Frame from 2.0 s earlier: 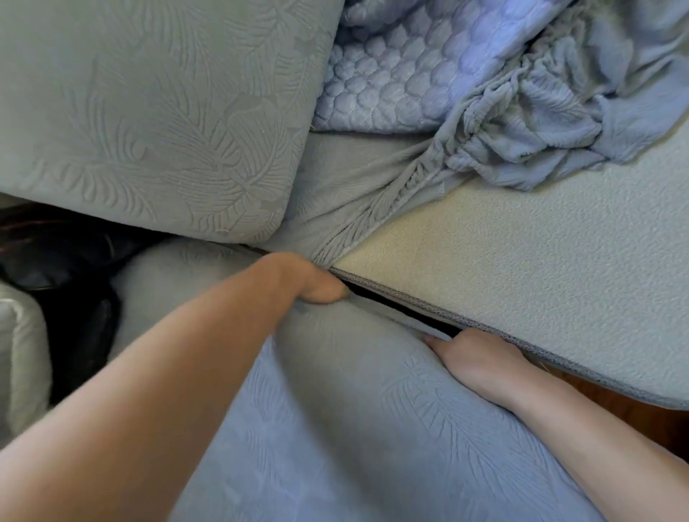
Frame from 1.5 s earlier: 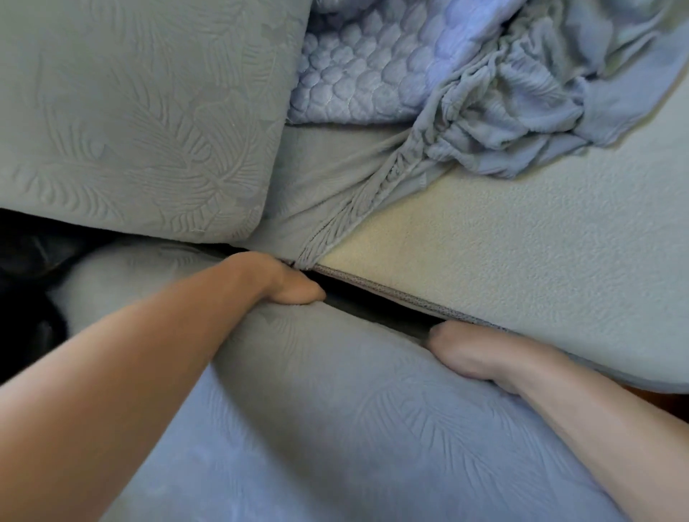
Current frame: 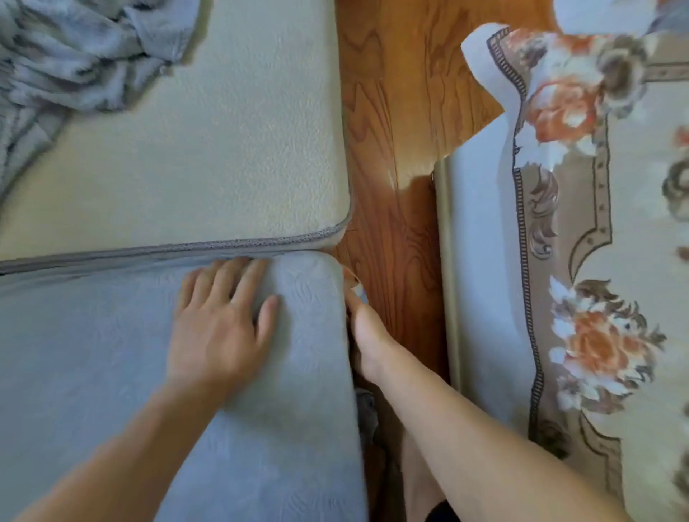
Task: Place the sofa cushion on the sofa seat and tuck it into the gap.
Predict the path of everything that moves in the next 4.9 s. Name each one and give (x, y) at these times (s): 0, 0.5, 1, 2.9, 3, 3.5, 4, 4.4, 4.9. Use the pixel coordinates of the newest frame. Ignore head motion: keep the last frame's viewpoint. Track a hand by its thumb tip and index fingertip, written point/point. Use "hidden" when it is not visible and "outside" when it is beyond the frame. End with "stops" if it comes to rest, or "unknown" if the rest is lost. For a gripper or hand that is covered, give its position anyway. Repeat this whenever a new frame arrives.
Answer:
grey-covered sofa seat cushion: (183, 420) (146, 417) (118, 444) (73, 418) (55, 430) (136, 418) (141, 465) (180, 460) (193, 427)
left hand: (271, 297)/(257, 269) (299, 268)/(271, 285) (104, 302)/(94, 307) outside (3, 280)/(11, 295) (141, 274)/(136, 298) (288, 346)/(264, 299) (287, 350)/(260, 303) (280, 314)/(264, 297)
right hand: (335, 279)/(327, 300) (340, 240)/(340, 240) (183, 293)/(221, 272) (129, 290)/(196, 280) (152, 295)/(199, 288) (340, 267)/(340, 284) (365, 256)/(359, 260) (338, 320)/(331, 313) (328, 273)/(319, 275)

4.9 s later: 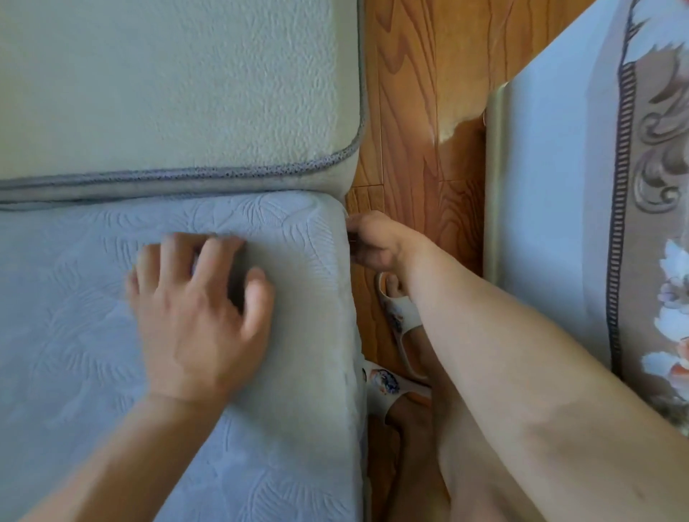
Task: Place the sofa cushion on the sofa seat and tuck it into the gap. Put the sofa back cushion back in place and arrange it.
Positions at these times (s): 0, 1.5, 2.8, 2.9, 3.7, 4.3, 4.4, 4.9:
grey-covered sofa seat cushion: (140, 398) (164, 316) outside outside (111, 218) stops
left hand: (245, 269)/(231, 246) (331, 250)/(309, 203) (263, 433)/(226, 382) outside/(196, 473) outside outside outside outside
right hand: (335, 229)/(327, 231) (347, 218)/(349, 221) (339, 257)/(343, 271) (328, 286)/(348, 303) outside outside outside outside

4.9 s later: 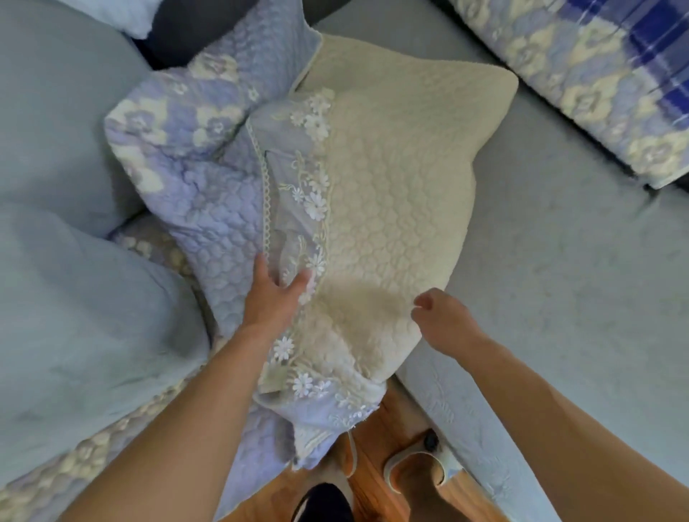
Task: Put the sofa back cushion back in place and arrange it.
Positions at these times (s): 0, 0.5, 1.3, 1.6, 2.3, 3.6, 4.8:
lavender floral quilted sofa pad: (323, 215) (325, 216) (348, 219) (360, 220) (506, 342) (625, 434) outside
left hand: (307, 271)/(265, 251) (284, 274)/(245, 271) unknown
right hand: (417, 308)/(415, 303) (388, 250)/(402, 233) (361, 261)/(371, 260) (341, 279)/(375, 263) outside outside outside

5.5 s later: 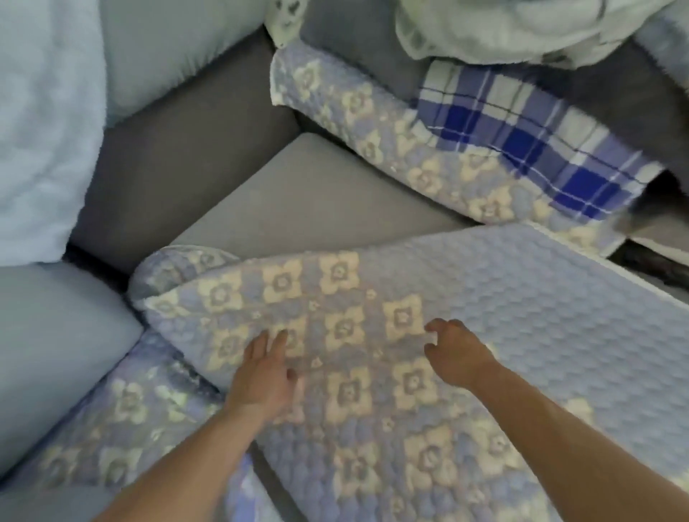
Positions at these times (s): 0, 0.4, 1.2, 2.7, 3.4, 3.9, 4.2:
lavender floral quilted sofa pad: (452, 377) (340, 338) (328, 384) (285, 246) (291, 272) (363, 310) (391, 313)
left hand: (291, 362)/(279, 326) (241, 278)/(246, 270) (257, 309)/(262, 274) (187, 271)/(169, 262) (169, 273)/(162, 270) (271, 299)/(269, 279) (346, 347)/(343, 320)
right hand: (430, 341)/(425, 324) (390, 255)/(385, 248) (395, 321)/(410, 318) (286, 222)/(305, 201) (334, 209)/(339, 204) (493, 298)/(512, 287) (388, 342)/(388, 315)

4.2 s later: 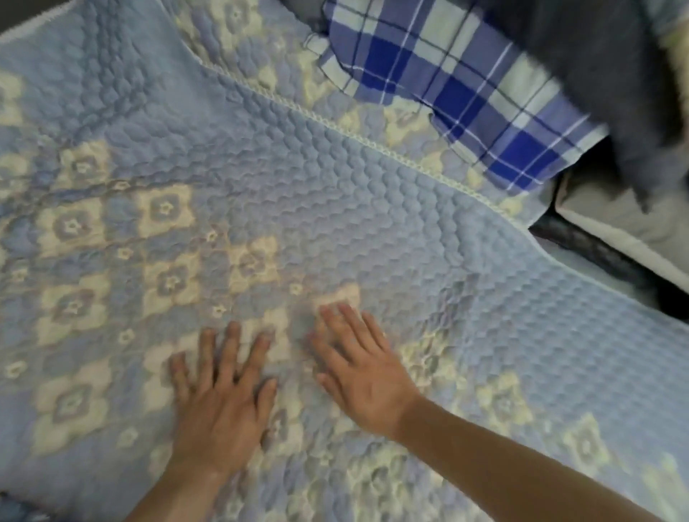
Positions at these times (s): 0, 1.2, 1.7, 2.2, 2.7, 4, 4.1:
lavender floral quilted sofa pad: (323, 323) (618, 474) (663, 498) (604, 479) (357, 366) (118, 235) (105, 233)
left hand: (269, 385)/(258, 344) (541, 420)/(519, 380) outside/(654, 509) outside (198, 416)/(173, 377) outside outside
right hand: (329, 370)/(322, 331) outside outside outside (361, 393)/(367, 352) (73, 96)/(98, 88) (63, 105)/(76, 97)

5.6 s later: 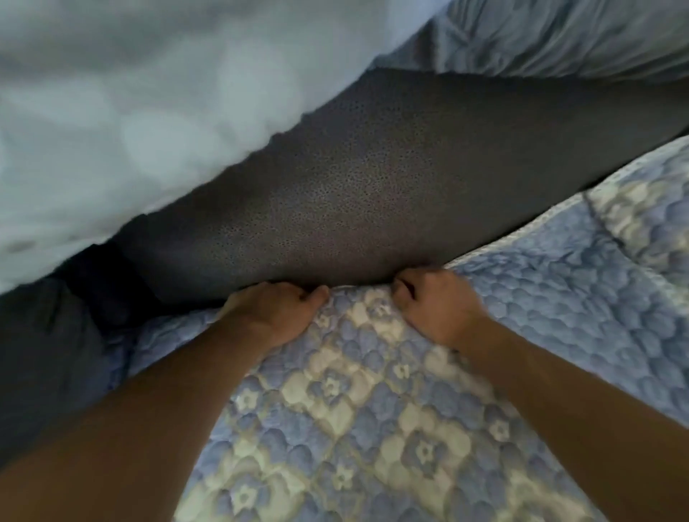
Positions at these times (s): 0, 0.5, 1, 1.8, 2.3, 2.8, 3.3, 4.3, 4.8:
lavender floral quilted sofa pad: (398, 420) (478, 404) (479, 402) (480, 391) (476, 386) (454, 420) (370, 446) (451, 510) outside
left hand: (329, 285)/(308, 297) (466, 275)/(421, 287) (450, 275)/(432, 285) (455, 266)/(433, 294) (450, 266)/(431, 292) (416, 326)/(382, 307) (247, 291)/(227, 292) (345, 380)/(348, 328) (342, 380)/(339, 336)
right hand: (400, 279)/(405, 289) (520, 281)/(530, 249) (518, 258)/(531, 253) (479, 268)/(477, 267) (459, 265)/(456, 277) (485, 281)/(489, 296) (406, 316)/(413, 293) (402, 310)/(409, 297) outside

